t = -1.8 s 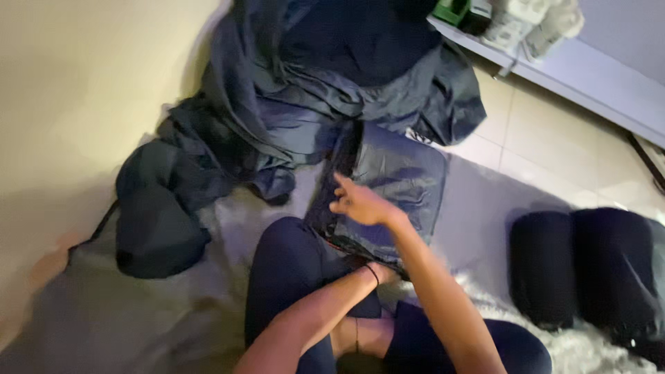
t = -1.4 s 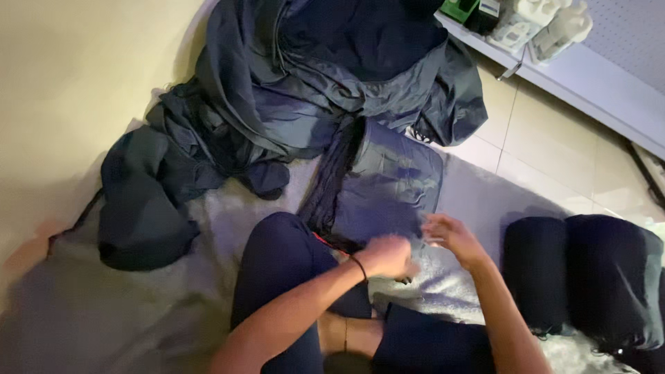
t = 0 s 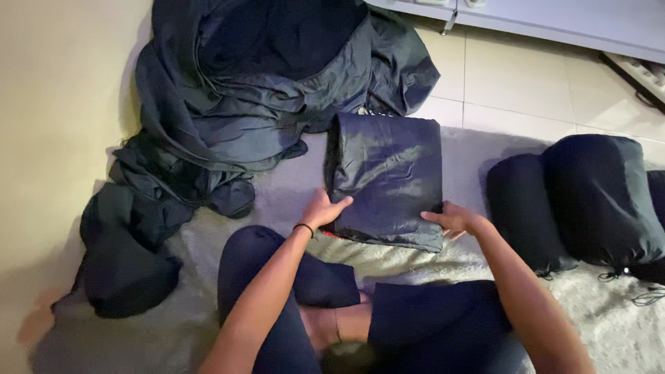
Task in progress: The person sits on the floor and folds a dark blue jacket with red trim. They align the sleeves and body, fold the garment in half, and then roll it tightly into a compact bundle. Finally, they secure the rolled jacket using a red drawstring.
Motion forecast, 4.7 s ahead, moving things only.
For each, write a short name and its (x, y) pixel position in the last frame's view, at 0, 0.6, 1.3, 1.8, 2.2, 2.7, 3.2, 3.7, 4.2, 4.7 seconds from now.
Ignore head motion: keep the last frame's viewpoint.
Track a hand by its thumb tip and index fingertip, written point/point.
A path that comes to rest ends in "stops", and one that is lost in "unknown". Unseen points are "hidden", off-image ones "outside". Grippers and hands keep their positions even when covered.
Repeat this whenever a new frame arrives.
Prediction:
left hand: (353, 202)/(327, 203) (367, 201)/(358, 205) (371, 191)/(373, 195) (364, 212)/(365, 217) (342, 190)/(359, 208) (350, 212)/(349, 219) (343, 184)/(333, 215) (362, 212)/(357, 219) (366, 199)/(350, 196) (352, 196)/(325, 197)
right hand: (420, 216)/(439, 215) (423, 199)/(437, 209) (355, 241)/(362, 187) (360, 209)/(371, 189) (368, 213)/(376, 202) (377, 214)/(363, 187) (383, 204)/(388, 190) (425, 209)/(443, 215) (417, 198)/(427, 211) (389, 243)/(368, 209)

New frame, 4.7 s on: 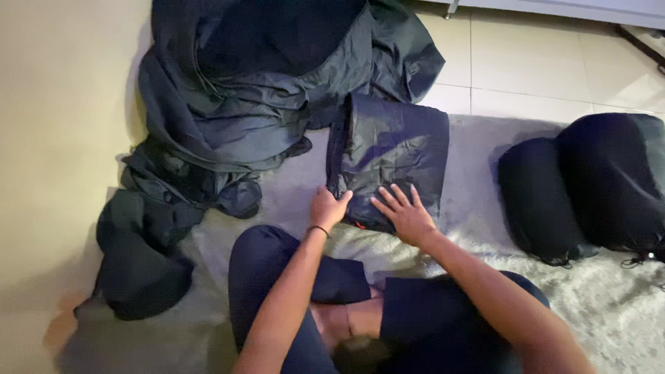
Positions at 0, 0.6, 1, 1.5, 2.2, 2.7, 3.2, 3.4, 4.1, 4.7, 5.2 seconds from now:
dark blue jacket with red trim: (389, 163) (389, 165) (381, 170) (380, 180) (379, 180) (378, 198) (378, 201) (378, 197) (363, 213) (357, 210) (359, 207)
left hand: (356, 192)/(329, 193) (376, 203)/(383, 196) (372, 208)/(370, 209) (364, 222)/(371, 207) (355, 228)/(380, 192) (359, 226)/(354, 218) (366, 218)/(351, 212) (373, 243)/(384, 191) (352, 229)/(324, 227) (342, 248)/(347, 206) (362, 230)/(351, 180)
right hand: (397, 237)/(373, 203) (394, 222)/(383, 200) (387, 207)/(390, 206) (391, 221)/(391, 211) (399, 217)/(399, 211) (390, 242)/(396, 225) (391, 241)/(391, 220) (391, 234)/(395, 219) (383, 252)/(369, 206) (359, 238)/(362, 219) (366, 227)/(361, 196)

